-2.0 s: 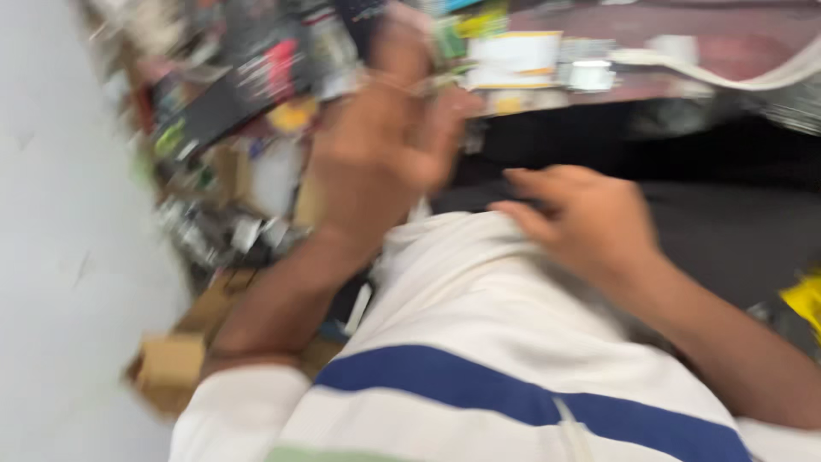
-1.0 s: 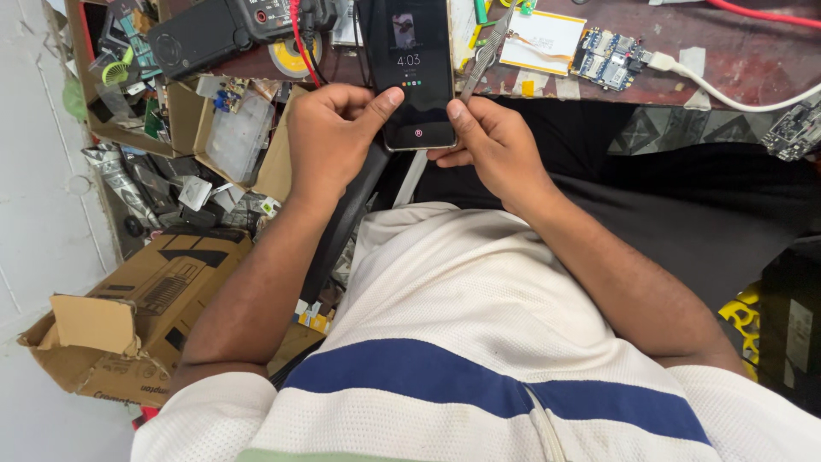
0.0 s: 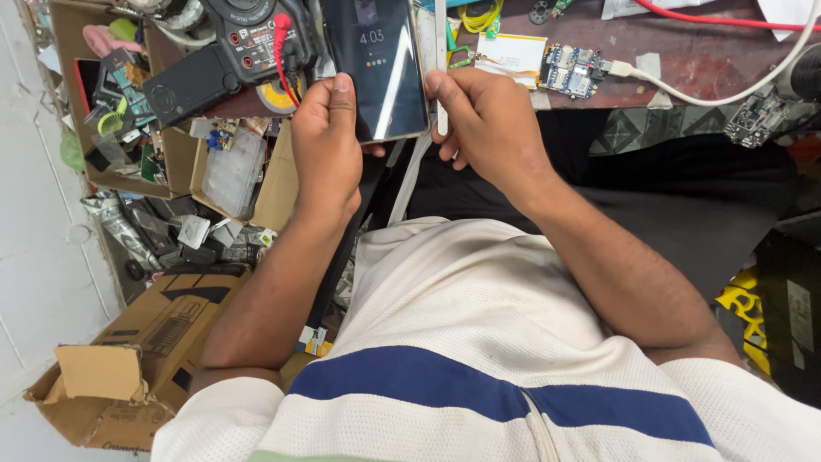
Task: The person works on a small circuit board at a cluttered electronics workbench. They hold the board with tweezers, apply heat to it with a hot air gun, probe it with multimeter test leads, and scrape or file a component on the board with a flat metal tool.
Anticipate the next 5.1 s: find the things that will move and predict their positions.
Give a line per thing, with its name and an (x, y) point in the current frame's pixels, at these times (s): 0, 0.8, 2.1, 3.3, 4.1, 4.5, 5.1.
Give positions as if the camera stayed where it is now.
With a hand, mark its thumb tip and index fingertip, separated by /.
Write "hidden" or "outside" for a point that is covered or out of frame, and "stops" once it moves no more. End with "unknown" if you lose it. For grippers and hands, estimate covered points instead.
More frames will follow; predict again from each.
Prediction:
black smartphone: (376, 54) (392, 45) (385, 52) stops
red multimeter probe with lead: hidden hidden hidden (292, 156) (183, 181) (150, 314) (254, 373)
black multimeter probe with lead: hidden hidden hidden (281, 147) (211, 164) (112, 306) (266, 364)
left hand: (338, 74)/(365, 88) (406, 129)/(354, 59) (380, 151)/(342, 139) (301, 147)/(302, 154) (215, 186)/(233, 189) (3, 251)/(101, 253) outside
right hand: (432, 76)/(423, 103) (454, 134)/(472, 73) (438, 128)/(448, 88) (368, 200)/(361, 161) (255, 241)/(214, 150) (268, 295)/(238, 284) (272, 368)/(235, 339)

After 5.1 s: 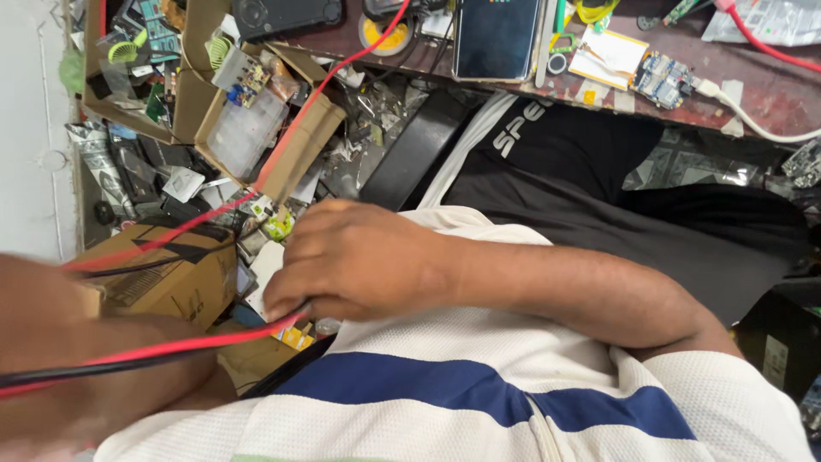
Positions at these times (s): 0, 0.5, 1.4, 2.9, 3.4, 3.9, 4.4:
red multimeter probe with lead: (289, 321) (562, 375) (572, 341) (555, 315) (632, 341) (552, 246) hidden
black multimeter probe with lead: (301, 314) (626, 362) (623, 350) (603, 326) (739, 347) hidden hidden
left hand: outside/(155, 449) (113, 166)/(264, 184) unknown
right hand: (293, 325)/(260, 288) (634, 397)/(592, 334) (594, 357)/(585, 328) (575, 336)/(567, 311) (647, 317)/(669, 318) outside outside

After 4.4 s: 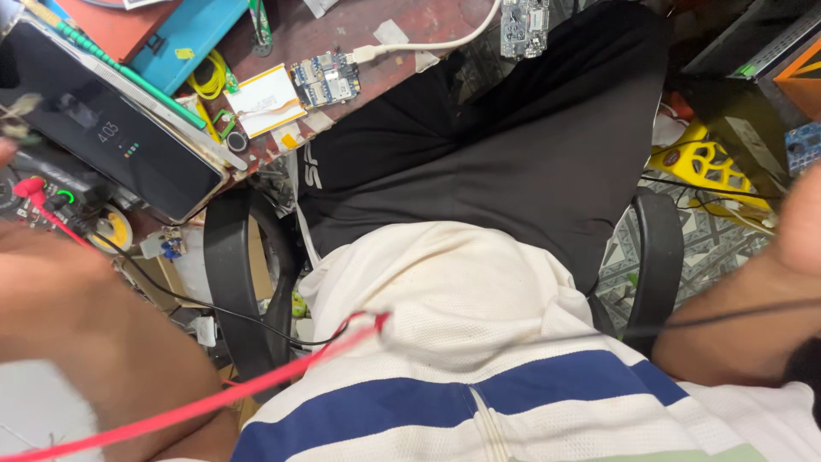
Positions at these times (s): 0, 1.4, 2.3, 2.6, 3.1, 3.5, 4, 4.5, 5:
red multimeter probe with lead: hidden (63, 311) (372, 186) (445, 88) (466, 108) (464, 115) (466, 117) (478, 117) (476, 103)
black multimeter probe with lead: hidden (533, 156) (746, 221) (702, 111) (626, 118) (620, 130) (613, 128) (622, 118) (630, 109)
black neckband earphones: hidden (398, 68) (530, 169) stops
left hand: outside/(13, 158) (176, 410)/(116, 300) (365, 150)/(426, 127) (508, 61)/(499, 16) (519, 76)/(508, 30) (518, 79)/(506, 38) (514, 86)/(504, 44) (500, 90)/(490, 40) (513, 83)/(501, 35)
right hand: outside (481, 154)/(490, 142) (727, 187)/(707, 138) (670, 48)/(683, 24) (584, 78)/(610, 64) (574, 95)/(602, 75) (568, 98)/(587, 81) (572, 130)/(583, 110) (593, 86)/(609, 64)

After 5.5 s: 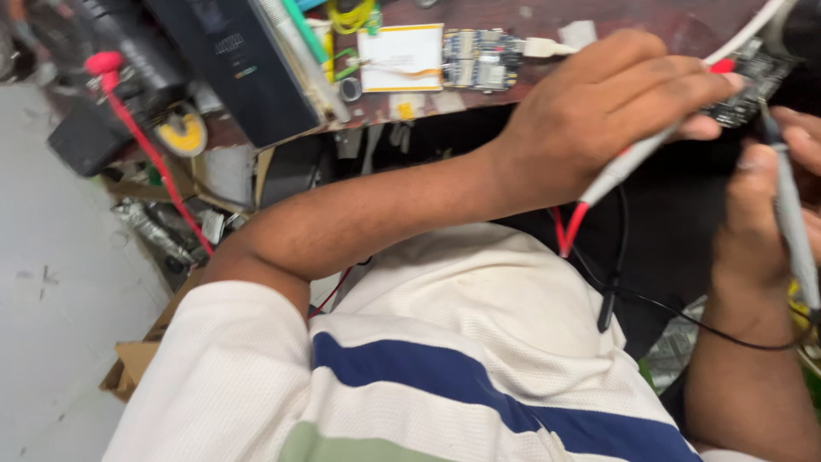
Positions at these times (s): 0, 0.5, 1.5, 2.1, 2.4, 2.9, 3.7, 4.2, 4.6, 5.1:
red multimeter probe with lead: (641, 148) (635, 152) (631, 156) (634, 157) (635, 158) (656, 142) (644, 148) (643, 150) (645, 147) (667, 139)
black multimeter probe with lead: (790, 205) outside outside outside outside (768, 135) outside outside outside (796, 150)
left hand: (707, 136)/(732, 75) (709, 132)/(738, 87) (709, 132)/(738, 90) (708, 134)/(737, 88) (701, 136)/(734, 84) (713, 137)/(741, 71) (729, 130)/(750, 79) (722, 127)/(751, 81) (717, 129)/(747, 78) (722, 127)/(748, 68)
right hand: (759, 154)/(790, 139) (812, 165)/outside (765, 160)/(780, 160) (757, 156)/(778, 154) (758, 155)/(771, 165) (776, 162)/(757, 133) (768, 150)/(788, 148) (765, 151)/(781, 147) (764, 150)/(783, 150) (786, 155)/(782, 135)

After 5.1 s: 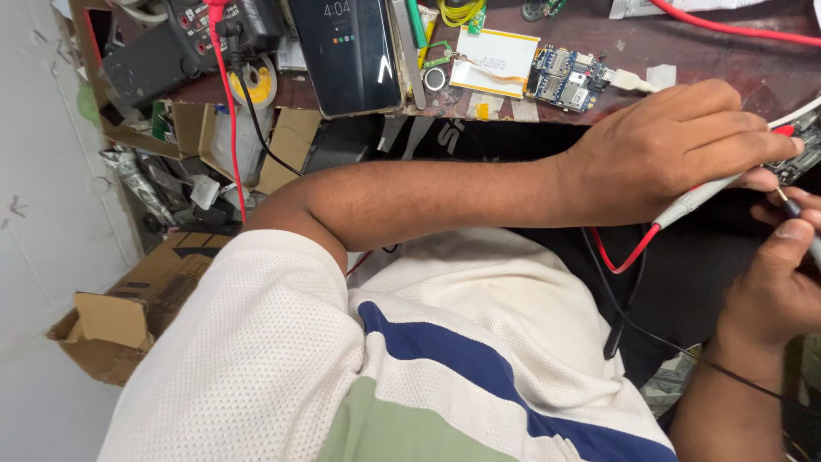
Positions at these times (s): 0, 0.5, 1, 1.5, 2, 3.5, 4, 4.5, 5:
red multimeter probe with lead: (712, 187) (697, 186) (625, 306) (586, 339) (615, 298) (604, 252) (618, 248) hidden hidden
black multimeter probe with lead: (802, 225) outside (770, 309) (634, 336) (605, 320) hidden hidden hidden hidden
left hand: (763, 186)/(802, 138) (769, 188)/(806, 142) (729, 302)/(715, 277) (659, 362)/(642, 318) (593, 260)/(592, 251) (565, 240)/(566, 233) (564, 242)/(566, 239) (587, 230)/(593, 226) (566, 242)/(579, 237)
right hand: (792, 227)/(791, 209) outside (738, 257)/(775, 252) (613, 259)/(636, 253) (654, 214)/(692, 179) (606, 234)/(613, 227) (620, 201)/(633, 192) (486, 69)/(500, 63) outside

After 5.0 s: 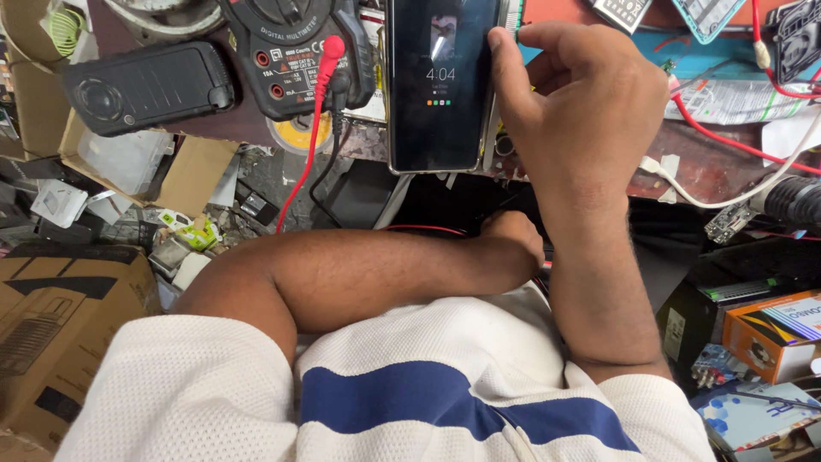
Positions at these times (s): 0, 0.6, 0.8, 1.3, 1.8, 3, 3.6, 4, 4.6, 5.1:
metal tweezers: (494, 115) (494, 115) (494, 115) (499, 112) (498, 92) (754, 287) (623, 266) (628, 266) (621, 284) (712, 309)
left hand: (503, 263)/(511, 258) (498, 268)/(508, 261) (497, 267)/(506, 261) (494, 269)/(503, 262) (493, 265)/(500, 258) (582, 318)/(539, 302) (595, 300)/(572, 294) (596, 301)/(564, 303) (599, 339)/(574, 335) (564, 330)/(522, 312)
right hand: (505, 39)/(524, 37) (504, 31)/(519, 37) (495, 21)/(515, 19) (504, 8)/outside outside (813, 269)/(797, 267) (652, 245)/(650, 248) (660, 254)/(662, 250) (603, 276)/(623, 284) (704, 302)/(699, 314)

